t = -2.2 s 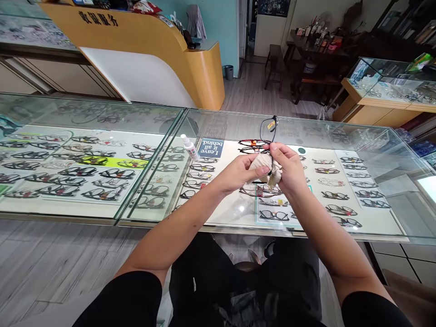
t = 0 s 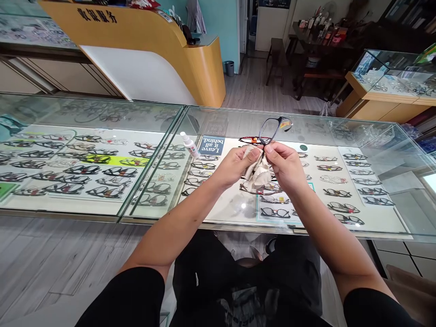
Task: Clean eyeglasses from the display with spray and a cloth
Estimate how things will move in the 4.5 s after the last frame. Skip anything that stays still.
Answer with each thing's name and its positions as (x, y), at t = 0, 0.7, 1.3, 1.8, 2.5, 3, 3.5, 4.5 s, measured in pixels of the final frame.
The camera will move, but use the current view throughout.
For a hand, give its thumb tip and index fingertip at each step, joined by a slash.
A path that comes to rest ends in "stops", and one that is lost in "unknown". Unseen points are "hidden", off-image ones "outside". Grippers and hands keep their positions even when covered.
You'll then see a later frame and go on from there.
black-framed eyeglasses with yellow tag: (266, 143) (264, 143) (275, 143) (266, 156) (257, 161) (257, 165) (255, 164) (251, 163)
cream cleaning cloth: (258, 169) (250, 163) (242, 150) (245, 139) (248, 153) (247, 156) (246, 158) (251, 148)
left hand: (263, 152)/(266, 155) (262, 148)/(254, 160) (242, 132)/(246, 145) (238, 127)/(245, 128) (259, 141)/(255, 157) (256, 156)/(254, 155) (261, 156)/(251, 159) (250, 137)/(247, 144)
right hand: (266, 148)/(263, 153) (267, 150)/(260, 149) (284, 143)/(277, 140) (266, 151)/(266, 154) (254, 156)/(257, 162) (255, 161)/(259, 165) (254, 162)/(261, 170) (253, 159)/(251, 164)

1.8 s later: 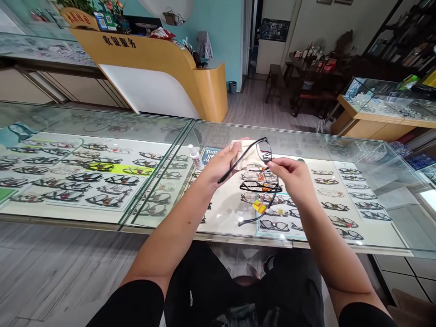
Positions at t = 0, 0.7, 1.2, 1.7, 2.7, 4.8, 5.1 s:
black-framed eyeglasses with yellow tag: (267, 168) (259, 172) (259, 176) (257, 176) (253, 174) (272, 154) (277, 150)
cream cleaning cloth: (248, 153) (251, 165) (250, 168) (249, 170) (254, 161) (224, 148) (233, 157)
left hand: (242, 142)/(248, 143) (261, 155)/(257, 169) (258, 168)/(256, 167) (263, 168)/(253, 171) (254, 151)/(250, 157) (226, 145)/(226, 140) (231, 160)/(234, 153)
right hand: (268, 164)/(267, 167) (256, 168)/(259, 174) (258, 173)/(260, 177) (257, 173)/(262, 181) (255, 170)/(253, 175) (273, 153)/(269, 154) (279, 150)/(276, 149)

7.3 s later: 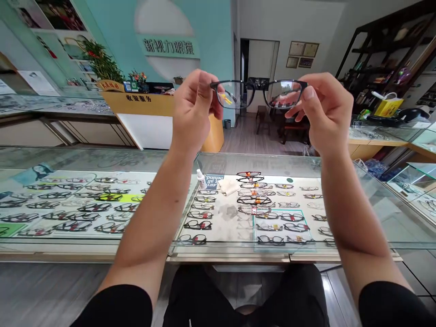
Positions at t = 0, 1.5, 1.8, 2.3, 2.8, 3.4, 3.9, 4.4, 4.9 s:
black-framed eyeglasses with yellow tag: (258, 93) hidden hidden (305, 51) (259, 161) (251, 172) (249, 173) (247, 172) (252, 171)

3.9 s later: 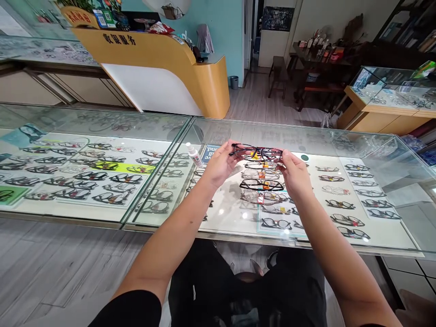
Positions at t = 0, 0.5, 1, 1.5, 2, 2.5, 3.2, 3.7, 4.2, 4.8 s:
black-framed eyeglasses with yellow tag: (258, 153) (256, 152) (263, 151) (254, 152) (258, 156) (261, 168) (262, 213) (258, 211) stops
thin metal-rimmed eyeglasses: (261, 176) (261, 176) (261, 176) (261, 176) (261, 176) (261, 176) (261, 176) (261, 176) (266, 178) (262, 152)
left hand: (234, 138)/(239, 145) (236, 138)/(242, 145) (258, 158)/(262, 160) (250, 150)/(248, 159) (257, 161)/(252, 161) (259, 172)/(254, 173) (258, 211)/(256, 212) (265, 197)/(263, 192) (266, 196)/(263, 197) (264, 152)/(259, 156)
right hand: (284, 150)/(273, 152) (278, 150)/(271, 155) (289, 152)/(279, 149) (265, 170)/(260, 157) (265, 164)/(263, 168) (285, 154)/(282, 166) (289, 146)/(292, 162) (287, 147)/(289, 162) (298, 142)/(295, 158) (285, 153)/(284, 163)

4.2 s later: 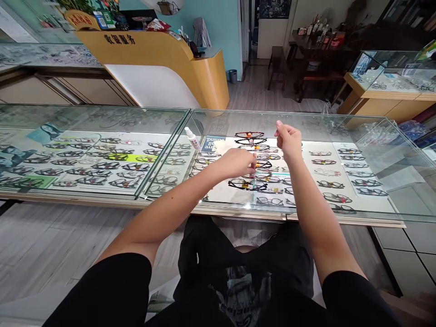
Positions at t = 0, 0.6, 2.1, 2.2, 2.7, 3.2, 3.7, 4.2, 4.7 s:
thin metal-rimmed eyeglasses: (256, 158) (248, 131) (230, 121) (226, 120) (232, 122) (244, 128) (248, 129) (254, 133) (251, 133)
left hand: (254, 171)/(252, 173) (247, 129)/(245, 135) (229, 123)/(227, 126) (226, 121)/(224, 125) (230, 125)/(229, 129) (239, 133)/(239, 136) (242, 138)/(242, 140) (248, 143)/(245, 143) (248, 139)/(246, 141)
right hand: (277, 119)/(278, 136) (264, 128)/(268, 141) (261, 133)/(266, 139) (261, 134)/(265, 140) (252, 139)/(248, 137) (245, 144)/(244, 127) (266, 125)/(263, 125) (266, 123)/(276, 135) (244, 146)/(245, 141)

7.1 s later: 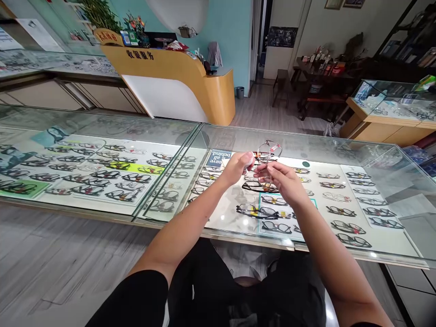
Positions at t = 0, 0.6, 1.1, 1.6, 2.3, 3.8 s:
thin metal-rimmed eyeglasses: (264, 160) (272, 155) (276, 153) stops
small white spray bottle: (249, 163) (251, 165) (256, 167) (202, 137) (200, 149) (201, 149)
left hand: (253, 151)/(251, 167) (256, 155)/(251, 171) (260, 159)/(254, 173) (209, 143)/(207, 136) (206, 155)/(202, 149) (230, 163)/(226, 162)
right hand: (267, 166)/(261, 171) (273, 162)/(266, 164) (278, 158)/(271, 161) (279, 157)/(272, 159) (279, 157)/(272, 161) (278, 159)/(273, 163)

